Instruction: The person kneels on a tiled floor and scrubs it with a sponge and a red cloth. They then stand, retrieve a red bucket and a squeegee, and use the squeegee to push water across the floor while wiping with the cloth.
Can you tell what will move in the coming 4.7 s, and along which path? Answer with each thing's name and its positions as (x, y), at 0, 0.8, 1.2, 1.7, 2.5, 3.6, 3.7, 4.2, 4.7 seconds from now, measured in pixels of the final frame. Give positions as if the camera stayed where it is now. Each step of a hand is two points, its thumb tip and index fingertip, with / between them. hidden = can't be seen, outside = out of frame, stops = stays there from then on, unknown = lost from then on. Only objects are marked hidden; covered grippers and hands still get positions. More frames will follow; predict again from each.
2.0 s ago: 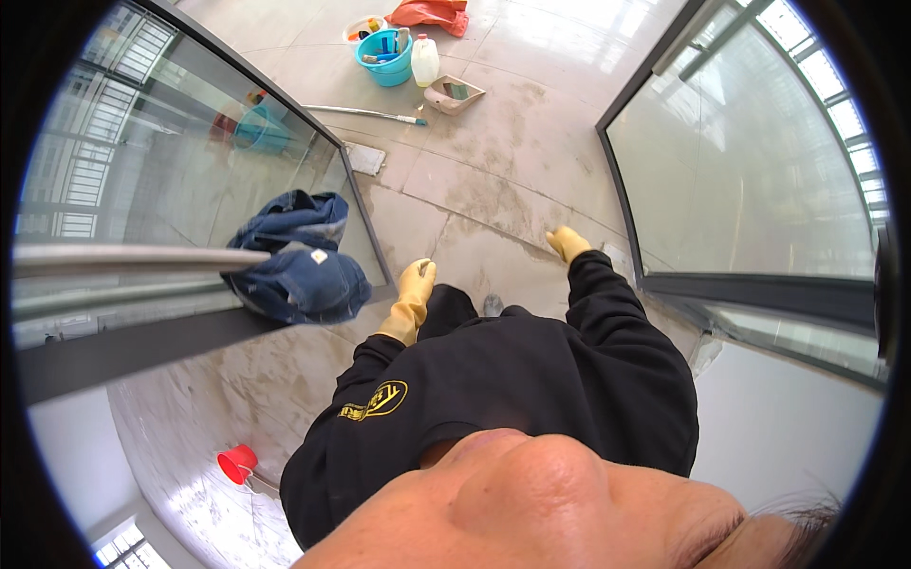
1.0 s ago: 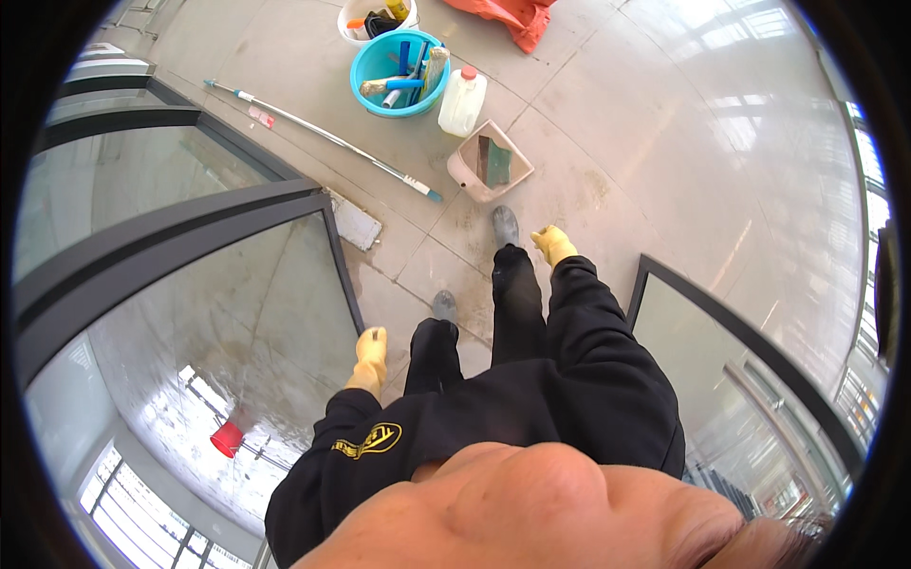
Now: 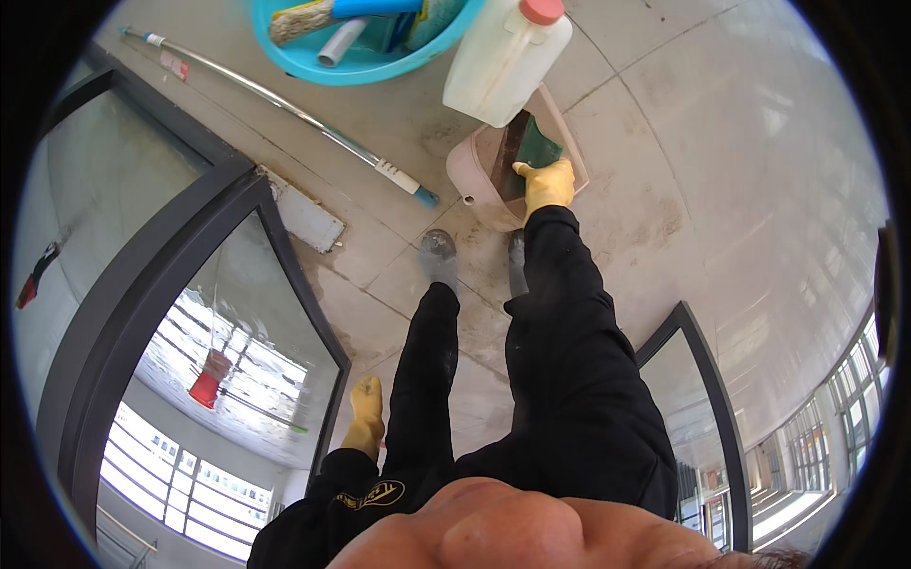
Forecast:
green hand squeegee: (527, 151) (678, 298) (646, 414) (404, 502) (369, 521) (318, 475) (313, 476) (311, 502) (281, 504)
left hand: (374, 376)/(376, 380) (444, 447)/(445, 442) (458, 440)/(465, 434) (516, 459)/(526, 451) (517, 464)/(526, 454) (418, 475)/(425, 469) (420, 477)/(428, 472) (352, 485)/(355, 481) (282, 495)/(281, 493)
right hand: (517, 167)/(555, 166) (660, 260)/(677, 244) (655, 330)/(676, 298) (420, 466)/(411, 457) (361, 498)/(358, 495) (317, 462)/(314, 455) (309, 462)/(308, 457) (306, 485)/(306, 483) (279, 486)/(278, 483)

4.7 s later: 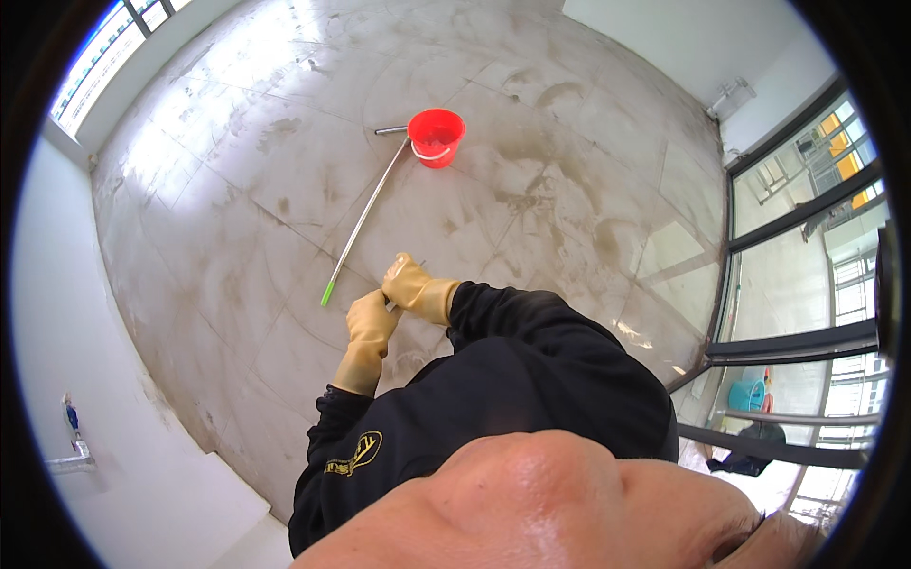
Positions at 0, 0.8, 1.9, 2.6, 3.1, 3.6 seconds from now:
green hand squeegee: (393, 304) (317, 278) (362, 347) (402, 301) (407, 271) (432, 288)
red plastic bucket: (436, 138) (436, 138) (441, 144) (449, 149) (441, 142) (370, 144)
left hand: (400, 307)/(388, 299) (315, 288)/(307, 299) (359, 345)/(352, 367) (398, 296)/(394, 314) (413, 268)/(420, 283) (440, 285)/(454, 296)
right hand: (394, 293)/(395, 290) (385, 171)/(386, 170) (420, 123)/(429, 128) (419, 134)/(426, 132) (438, 127)/(441, 134) (357, 132)/(367, 136)

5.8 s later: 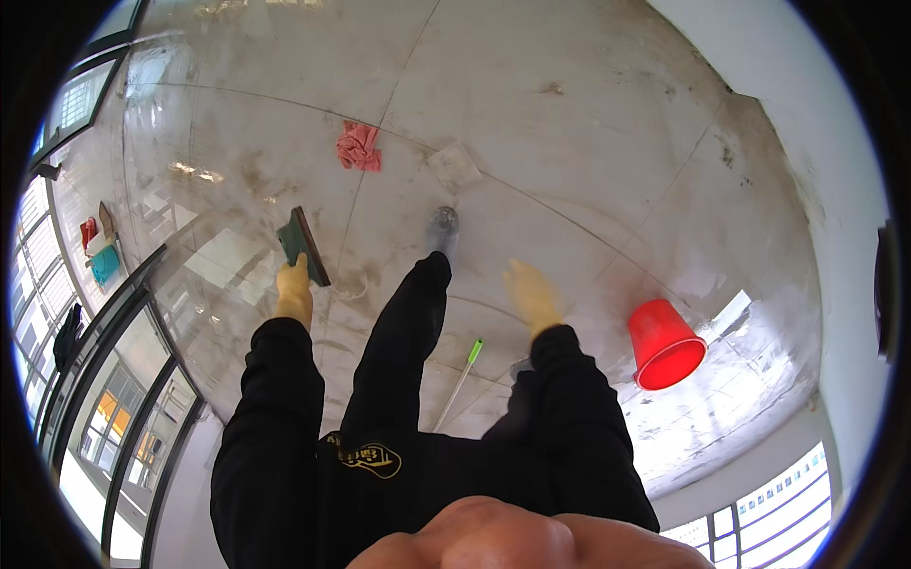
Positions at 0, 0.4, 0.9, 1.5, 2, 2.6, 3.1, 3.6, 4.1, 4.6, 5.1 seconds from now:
green hand squeegee: (300, 243) (337, 178) (476, 160) (473, 353) (551, 275) (491, 102) (519, 109) (537, 96) (583, 59) (591, 68) (646, 95)
gray square sponge: (455, 165) (452, 161) (593, 176) (650, 201) (650, 201) (650, 201) (650, 201) (651, 190) (642, 195) (649, 177) (647, 154)
red cloth: (359, 147) (359, 147) (502, 136) (617, 183) (617, 183) (600, 170) (613, 179) (608, 186) stops
left hand: (303, 255)/(299, 268) (339, 183)/(339, 192) (483, 185)/(476, 191) (479, 378)/(464, 373) (555, 309)/(531, 297) (467, 108)/(478, 94) (499, 100)/(520, 90) (499, 101)/(524, 92) (551, 49)/(573, 50) (578, 48)/(597, 53) (635, 79)/(635, 81)
right hand: (520, 282)/(527, 271) (445, 194)/(433, 178) (582, 204)/(575, 181) (537, 339)/(540, 325) (546, 290)/(547, 284) (567, 195)/(573, 171) (597, 192)/(598, 182) (640, 187)/(650, 178) (627, 209)/(644, 192) (633, 190)/(648, 175) (627, 164)/(638, 146)

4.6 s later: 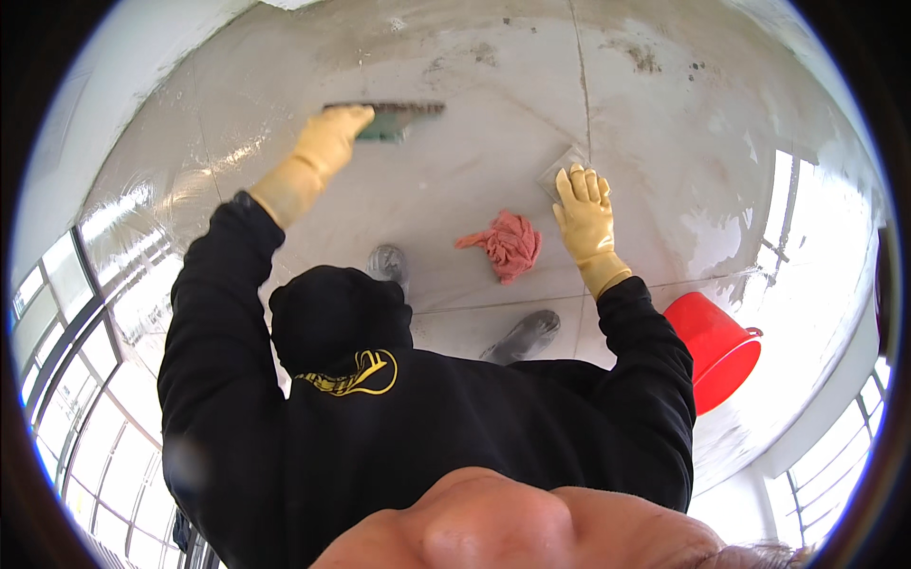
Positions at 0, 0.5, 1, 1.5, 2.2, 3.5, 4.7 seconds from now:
green hand squeegee: (386, 119) (472, 83) (501, 32) (370, 154) (326, 74) (431, 1) (589, 32)
gray square sponge: (568, 175) (538, 154) (506, 152) (458, 82) (546, 141) (532, 143) (529, 135)
left hand: (350, 116)/(377, 95) (436, 82)/(446, 80) (468, 50)/(472, 59) (341, 174)/(357, 145) (288, 70)/(318, 61) (422, 11)/outside (542, 11)/(549, 9)
right hand: (559, 207)/(563, 175) (523, 187)/(518, 155) (492, 182)/(481, 154) (469, 109)/(448, 78) (521, 141)/(533, 142) (509, 144)/(520, 141) (502, 139)/(511, 139)

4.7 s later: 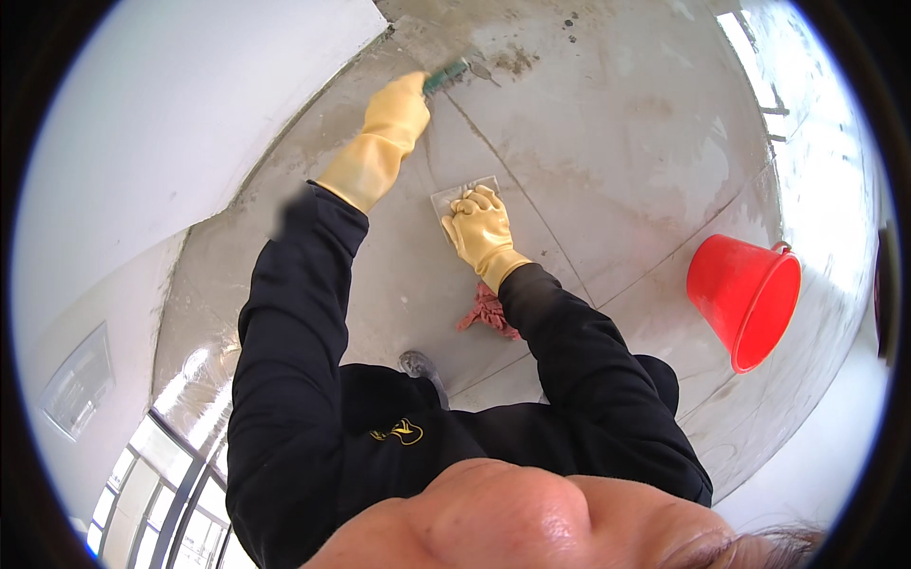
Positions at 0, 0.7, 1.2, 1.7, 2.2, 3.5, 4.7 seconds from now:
green hand squeegee: (453, 73) (275, 202) (288, 203) (321, 163) (460, 93) (357, 250) (501, 190)
gray square sponge: (465, 202) (463, 203) (472, 206) (472, 204) (467, 199) (562, 268) (587, 206)
left hand: (401, 87)/(406, 77) (276, 210)/(272, 211) (285, 219)/(280, 220) (325, 169)/(317, 169) (456, 96)/(441, 101) (351, 260)/(353, 265) (466, 183)/(486, 184)
right hand: (446, 219)/(455, 212) (444, 221)/(452, 214) (449, 219)/(459, 218) (448, 218)/(459, 217) (445, 218)/(451, 212) (572, 271)/(545, 253) (586, 223)/(574, 206)

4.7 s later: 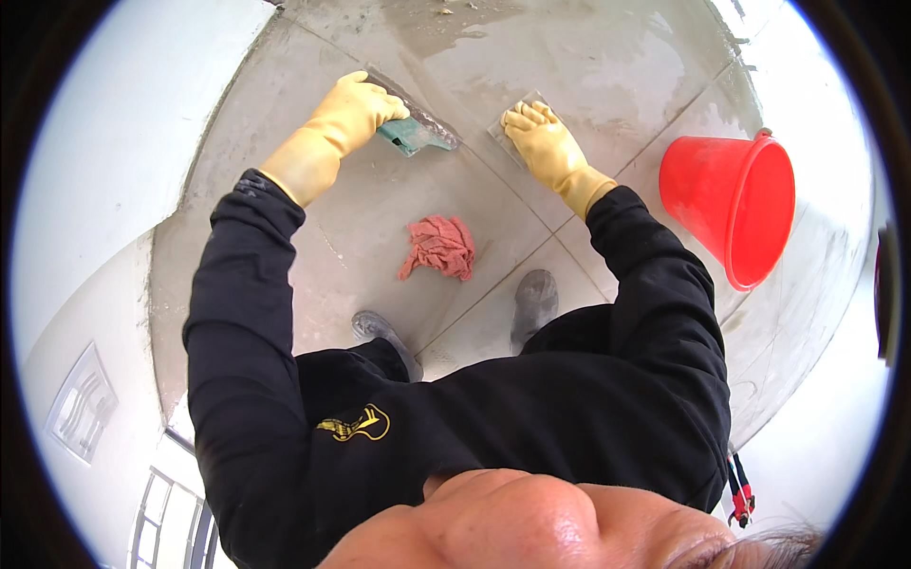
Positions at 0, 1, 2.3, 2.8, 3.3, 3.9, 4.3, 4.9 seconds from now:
green hand squeegee: (414, 124) (332, 233) (386, 203) (463, 128) stops
gray square sponge: (522, 125) (459, 165) (322, 155) (214, 247) (261, 170) (205, 215) (285, 82) (300, 77)
left hand: (376, 126)/(399, 123) (296, 238)/(319, 221) (345, 188)/(338, 160) (225, 209)/(209, 217) (283, 165)/(269, 155) (207, 199)/(197, 196) (292, 87)/(280, 71) (313, 81)/(292, 65)
right hand: (525, 143)/(507, 128) (463, 185)/(439, 176) (364, 166)/(353, 153) (464, 104)/(461, 74) (467, 104)/(472, 68) stops

